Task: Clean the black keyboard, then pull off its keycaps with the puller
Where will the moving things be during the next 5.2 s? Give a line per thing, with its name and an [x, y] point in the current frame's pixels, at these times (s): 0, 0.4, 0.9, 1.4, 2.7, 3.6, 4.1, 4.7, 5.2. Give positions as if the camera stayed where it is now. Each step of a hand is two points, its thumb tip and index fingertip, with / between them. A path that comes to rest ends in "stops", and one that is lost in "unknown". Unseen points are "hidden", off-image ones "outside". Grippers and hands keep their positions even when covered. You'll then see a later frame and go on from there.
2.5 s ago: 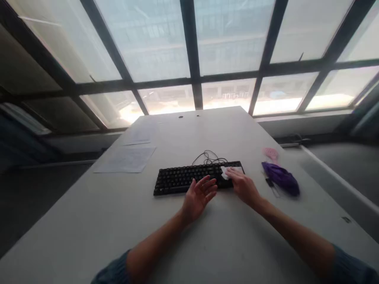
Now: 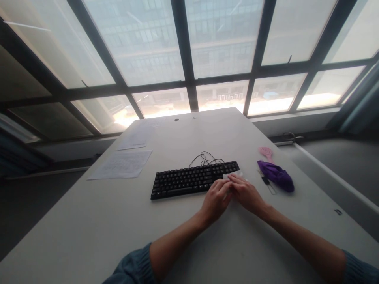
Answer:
white cleaning wipe: [233, 175] [231, 173] [230, 171] [229, 169] [238, 169] [241, 177] [237, 183] [222, 185] [195, 189]
left hand: [233, 195]/[236, 185] [231, 186]/[236, 180] [229, 168]/[234, 167] [229, 166]/[228, 166] [239, 166]/[237, 165] [241, 174]/[240, 177] [233, 183]/[235, 180] [157, 186]/[158, 180] [157, 187]/[158, 181]
right hand: [231, 186]/[225, 183] [235, 183]/[230, 187] [232, 166]/[229, 169] [230, 165]/[229, 165] [238, 166]/[238, 167] [241, 175]/[241, 177] [244, 183]/[242, 184] [226, 185]/[223, 186] [200, 189]/[197, 190]

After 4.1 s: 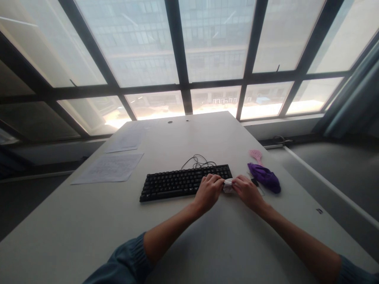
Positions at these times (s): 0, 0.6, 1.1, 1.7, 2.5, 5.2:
white cleaning wipe: [228, 185] [213, 187] [186, 192] [203, 189] [183, 199] [196, 180]
left hand: [224, 186]/[226, 182] [147, 190]/[149, 184] stops
right hand: [235, 185]/[233, 186] [217, 188]/[215, 189] [191, 192]/[189, 193] [208, 189]/[206, 190] [189, 197]/[186, 201] [196, 174]/[194, 171]

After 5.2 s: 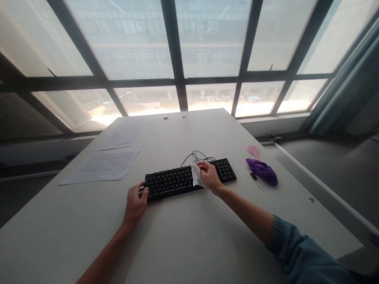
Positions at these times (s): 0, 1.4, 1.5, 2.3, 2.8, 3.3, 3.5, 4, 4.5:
white cleaning wipe: [197, 175] [187, 179] [183, 182] [179, 181] [170, 187] [185, 171] [173, 165] [160, 184] [245, 120]
left hand: [147, 187]/[146, 182] [162, 192]/[163, 185] [169, 195]/[170, 189] [165, 190]/[166, 180] [170, 193]/[166, 185] [148, 188]/[148, 180] [135, 187]/[137, 181] [131, 187]/[135, 182] [139, 186]/[139, 181]
right hand: [198, 170]/[196, 167] [191, 167]/[182, 173] [190, 169]/[180, 173] [183, 172]/[187, 173] [170, 188]/[175, 177] [189, 170]/[186, 173] [177, 166]/[175, 168] [162, 181]/[163, 183] [248, 120]/[246, 121]

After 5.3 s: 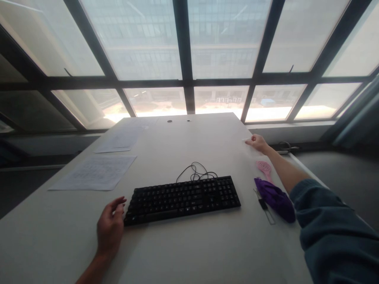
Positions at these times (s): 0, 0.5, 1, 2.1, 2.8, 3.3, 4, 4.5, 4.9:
white cleaning wipe: [248, 143] [242, 149] [235, 150] [240, 152] [247, 155] stops
pink spiral brush: [264, 167] [264, 167] [264, 167] hidden [273, 172] [268, 165] [208, 153] [183, 175] [136, 200]
left hand: [122, 205]/[123, 198] [123, 205]/[124, 198] [123, 204]/[125, 198] [124, 205]/[125, 198] [124, 205]/[126, 197] [126, 205]/[128, 196] [127, 207]/[133, 199] stops
right hand: [245, 141]/[251, 141] [241, 139]/[241, 136] [241, 152]/[240, 151] [242, 154]/[240, 153] [269, 169]/[277, 166] [270, 171]/[276, 158] [210, 164]/[209, 164] [191, 182]/[188, 179] [151, 202]/[144, 195]

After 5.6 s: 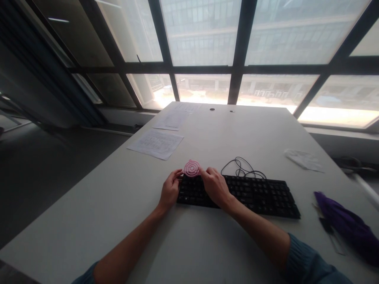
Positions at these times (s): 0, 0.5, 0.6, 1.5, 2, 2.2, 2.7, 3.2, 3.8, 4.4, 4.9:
pink spiral brush: [192, 168] [193, 166] [194, 165] [195, 165] [194, 165] [195, 165] [192, 168] [196, 164] [189, 174] [192, 176] [189, 177]
right hand: [206, 177]/[198, 168] [206, 174]/[198, 170] [206, 173]/[199, 171] [205, 174]/[200, 172] [206, 174]/[199, 171] [206, 174]/[199, 171] [205, 176]/[196, 170] [208, 173]/[201, 167] [205, 178]/[194, 173] [208, 182]/[197, 175] [207, 183]/[195, 176]

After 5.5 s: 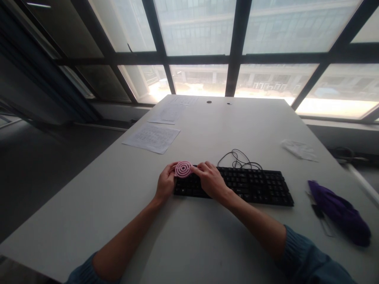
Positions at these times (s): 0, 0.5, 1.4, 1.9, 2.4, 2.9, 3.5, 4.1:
pink spiral brush: [184, 169] [184, 171] [183, 175] [183, 175] [184, 174] [182, 180] [179, 180] [177, 189]
right hand: [202, 174]/[189, 168] [202, 175]/[189, 169] [198, 177]/[188, 174] [195, 177]/[189, 175] [198, 177]/[190, 174] [199, 183]/[188, 179] [197, 184]/[184, 179] [195, 189]/[182, 188]

